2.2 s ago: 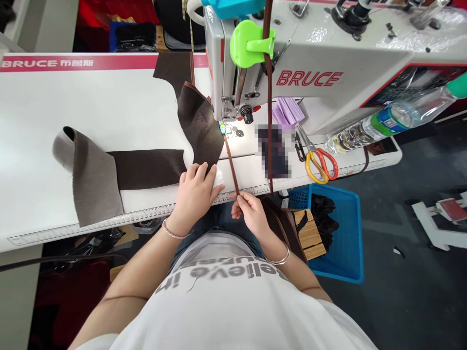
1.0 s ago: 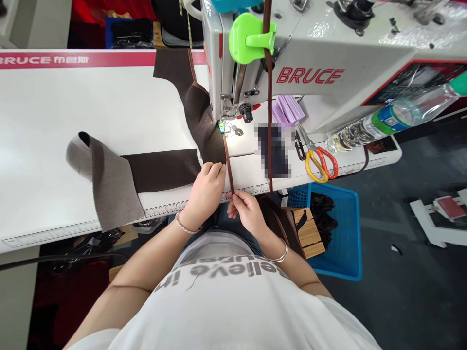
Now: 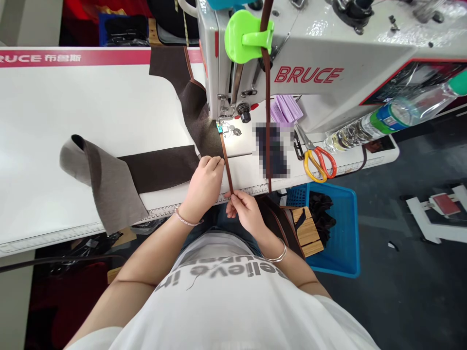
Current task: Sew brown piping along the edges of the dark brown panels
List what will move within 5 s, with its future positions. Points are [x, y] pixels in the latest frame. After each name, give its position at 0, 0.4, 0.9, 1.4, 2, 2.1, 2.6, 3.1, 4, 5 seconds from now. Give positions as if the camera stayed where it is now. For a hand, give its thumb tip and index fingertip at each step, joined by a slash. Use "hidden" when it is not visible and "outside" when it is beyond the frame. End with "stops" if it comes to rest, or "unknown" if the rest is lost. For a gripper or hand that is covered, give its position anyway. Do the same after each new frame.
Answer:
dark brown fabric panel: [174, 166] [176, 164] [180, 163] [177, 163] [217, 167] [221, 172] [214, 176] [211, 177] [214, 142] [215, 172]
brown piping strip: [228, 170] [229, 170] [228, 171] [228, 171] [229, 174] [231, 174] [229, 175] [228, 176] [230, 172] [229, 154]
left hand: [217, 172]/[226, 164] [218, 169]/[227, 162] [214, 170]/[228, 160] [210, 164]/[216, 157] [218, 220]/[218, 202] [225, 240]/[231, 218] [208, 229]/[210, 227] [212, 224]/[210, 219] [226, 171]/[226, 154] [204, 136]/[202, 134]
right hand: [231, 193]/[225, 198] [230, 193]/[225, 198] [230, 193]/[224, 198] [229, 194]/[224, 198] [226, 201]/[223, 201] [226, 203]/[224, 201] [218, 212]/[221, 201] [223, 206]/[222, 203] [233, 202]/[225, 207] [222, 165]/[223, 159]

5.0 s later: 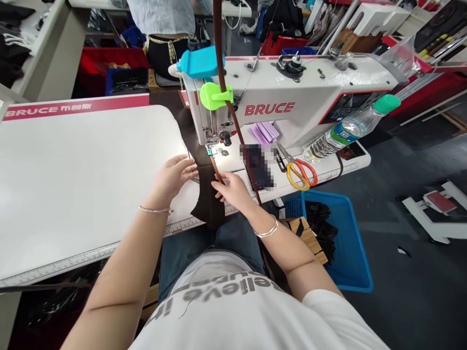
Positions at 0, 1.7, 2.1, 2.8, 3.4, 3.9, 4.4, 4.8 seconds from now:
brown piping strip: [217, 172] [216, 160] [216, 160] [216, 160] [215, 159] stops
left hand: [194, 159]/[192, 157] [207, 164]/[192, 161] [207, 163]/[187, 158] stops
right hand: [212, 182]/[213, 177] [210, 164]/[210, 160] [209, 163]/[210, 160] [209, 164]/[211, 162] [209, 163]/[212, 164] [209, 163]/[212, 163] [212, 159]/[214, 157] [208, 158]/[213, 155]

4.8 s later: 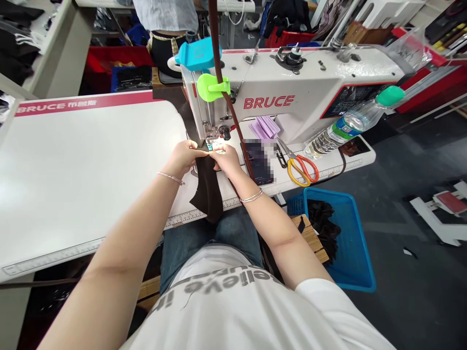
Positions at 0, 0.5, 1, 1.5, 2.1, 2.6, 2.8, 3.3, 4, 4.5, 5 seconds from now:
left hand: [208, 156]/[194, 149] [208, 155]/[197, 148] [210, 157]/[198, 149] [209, 158]/[202, 150] [209, 158]/[204, 150] unknown
right hand: [209, 153]/[213, 151] [210, 153]/[215, 150] [211, 154]/[214, 150] [212, 154]/[213, 150] [211, 156]/[213, 151] [210, 156]/[213, 151] [210, 157]/[213, 151] [211, 158]/[212, 151] [212, 160]/[211, 152] [221, 171]/[216, 161] [212, 170]/[205, 160]

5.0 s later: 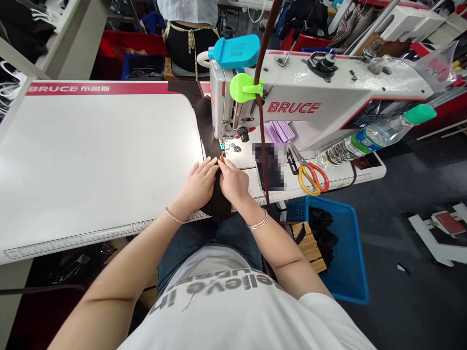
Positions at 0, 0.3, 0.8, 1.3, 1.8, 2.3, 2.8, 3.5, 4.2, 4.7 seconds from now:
brown piping strip: [223, 157] [223, 156] [224, 157] [223, 157] [228, 164] [232, 177] stops
left hand: [212, 179]/[220, 166] [209, 203]/[203, 199] [193, 199]/[190, 196] [213, 171]/[221, 158] [221, 174]/[222, 160] [222, 174]/[222, 160] [223, 173]/[223, 159] [224, 172]/[223, 156] [224, 172]/[223, 164] [221, 170]/[222, 160]
right hand: [224, 170]/[217, 159] [224, 171]/[217, 161] [225, 171]/[217, 161] [222, 170]/[217, 161] [228, 176]/[223, 169] [234, 194]/[231, 200] stops

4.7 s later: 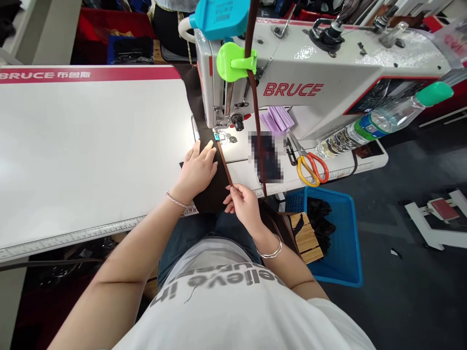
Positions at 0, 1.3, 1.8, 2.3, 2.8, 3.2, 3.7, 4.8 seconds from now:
dark brown fabric panel: [215, 185] [206, 152] [203, 153] [206, 154] [211, 156] [217, 157] [211, 155] [204, 155]
brown piping strip: [225, 166] [226, 172] [227, 180] [229, 194] [218, 191] [247, 180] [220, 199] [229, 188]
left hand: [216, 162]/[217, 151] [223, 181]/[222, 164] [218, 185]/[226, 170] [222, 186]/[226, 170] [223, 188]/[227, 169] [225, 188]/[230, 169] [223, 186]/[227, 169] [222, 186]/[225, 170]
right hand: [230, 186]/[225, 190] [229, 196]/[226, 201] [233, 208]/[229, 212] [270, 266]/[272, 257] [277, 239]/[277, 232] [260, 211]/[259, 201] [264, 223]/[263, 229] [270, 184]/[271, 178]

